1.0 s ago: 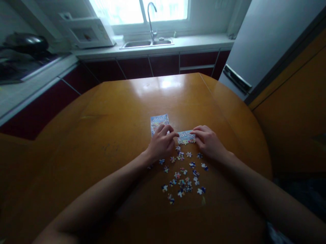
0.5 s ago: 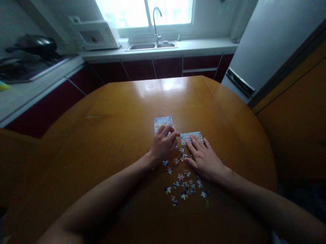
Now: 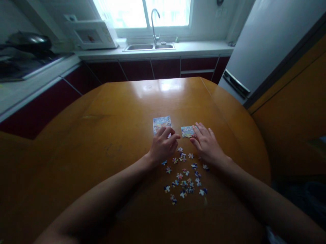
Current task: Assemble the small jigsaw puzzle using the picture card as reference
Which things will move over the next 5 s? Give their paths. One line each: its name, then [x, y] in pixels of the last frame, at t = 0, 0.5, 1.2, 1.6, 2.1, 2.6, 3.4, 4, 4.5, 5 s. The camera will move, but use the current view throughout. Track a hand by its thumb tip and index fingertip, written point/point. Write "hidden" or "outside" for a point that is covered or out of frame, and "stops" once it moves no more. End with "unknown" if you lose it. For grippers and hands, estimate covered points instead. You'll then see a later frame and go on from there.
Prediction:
left hand: [176, 139]/[179, 138] [187, 159]/[188, 156] [170, 131]/[174, 129] [145, 119]/[149, 118] [147, 119]/[151, 119] stops
right hand: [191, 138]/[192, 126] [198, 135]/[194, 128] [203, 128]/[199, 125] [206, 128]/[202, 126] [204, 130]/[200, 130] [204, 130]/[200, 129] [201, 132]/[198, 131] [189, 149]/[190, 151] [184, 164]/[184, 170] [172, 154]/[168, 156]

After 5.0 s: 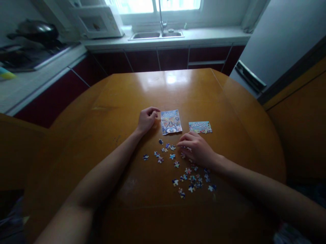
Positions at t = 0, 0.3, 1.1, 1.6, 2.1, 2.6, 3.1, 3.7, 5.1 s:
small jigsaw piece: [173, 148] [173, 148] [192, 136] stops
right hand: [181, 148]/[177, 150] [173, 150]/[174, 151] [194, 136]/[193, 137] [197, 135]/[194, 136] [203, 128]/[198, 130] [201, 130]/[195, 133] [197, 133]/[194, 137] [216, 121]/[210, 122] [217, 123]/[212, 123]

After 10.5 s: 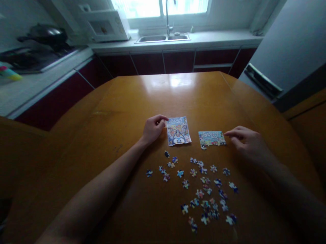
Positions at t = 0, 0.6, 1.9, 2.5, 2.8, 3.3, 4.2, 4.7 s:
small pale jigsaw piece: [213, 168] [213, 168] [213, 168] [213, 168] [213, 168] [213, 168] [217, 170] [224, 151]
right hand: [231, 137]/[225, 137] [232, 137]/[225, 137] [222, 154]/[220, 156] [217, 168]/[217, 172] [219, 164]/[222, 168] [218, 166]/[218, 169] [225, 171]/[225, 174] [225, 150]/[225, 152]

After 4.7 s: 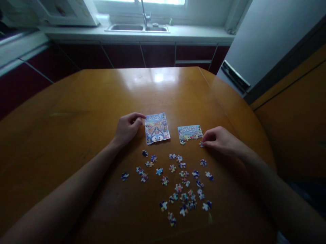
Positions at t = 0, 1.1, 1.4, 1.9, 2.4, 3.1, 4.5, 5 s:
small pale jigsaw piece: [202, 144] [200, 145] [196, 150] [189, 159] stops
right hand: [203, 144]/[203, 145] [200, 148]/[203, 149] [196, 152]/[200, 154] [199, 143]/[199, 146] [203, 128]/[200, 127] [202, 129]/[198, 127] [208, 127]/[203, 127] [209, 126]/[204, 128]

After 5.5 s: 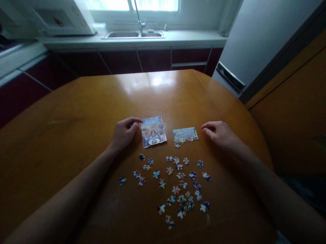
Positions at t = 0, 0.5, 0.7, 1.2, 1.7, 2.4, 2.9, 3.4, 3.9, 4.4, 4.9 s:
small blue jigsaw piece: [200, 163] [200, 163] [200, 163] [198, 141] stops
right hand: [205, 130]/[200, 131] [206, 163]/[203, 166] [205, 162]/[204, 164] [200, 141]/[199, 140] [198, 144]/[198, 145] [198, 144]/[199, 145] [197, 141]/[198, 143] [199, 135]/[194, 132] [198, 135]/[192, 129] [197, 132]/[191, 129] [200, 130]/[194, 128]

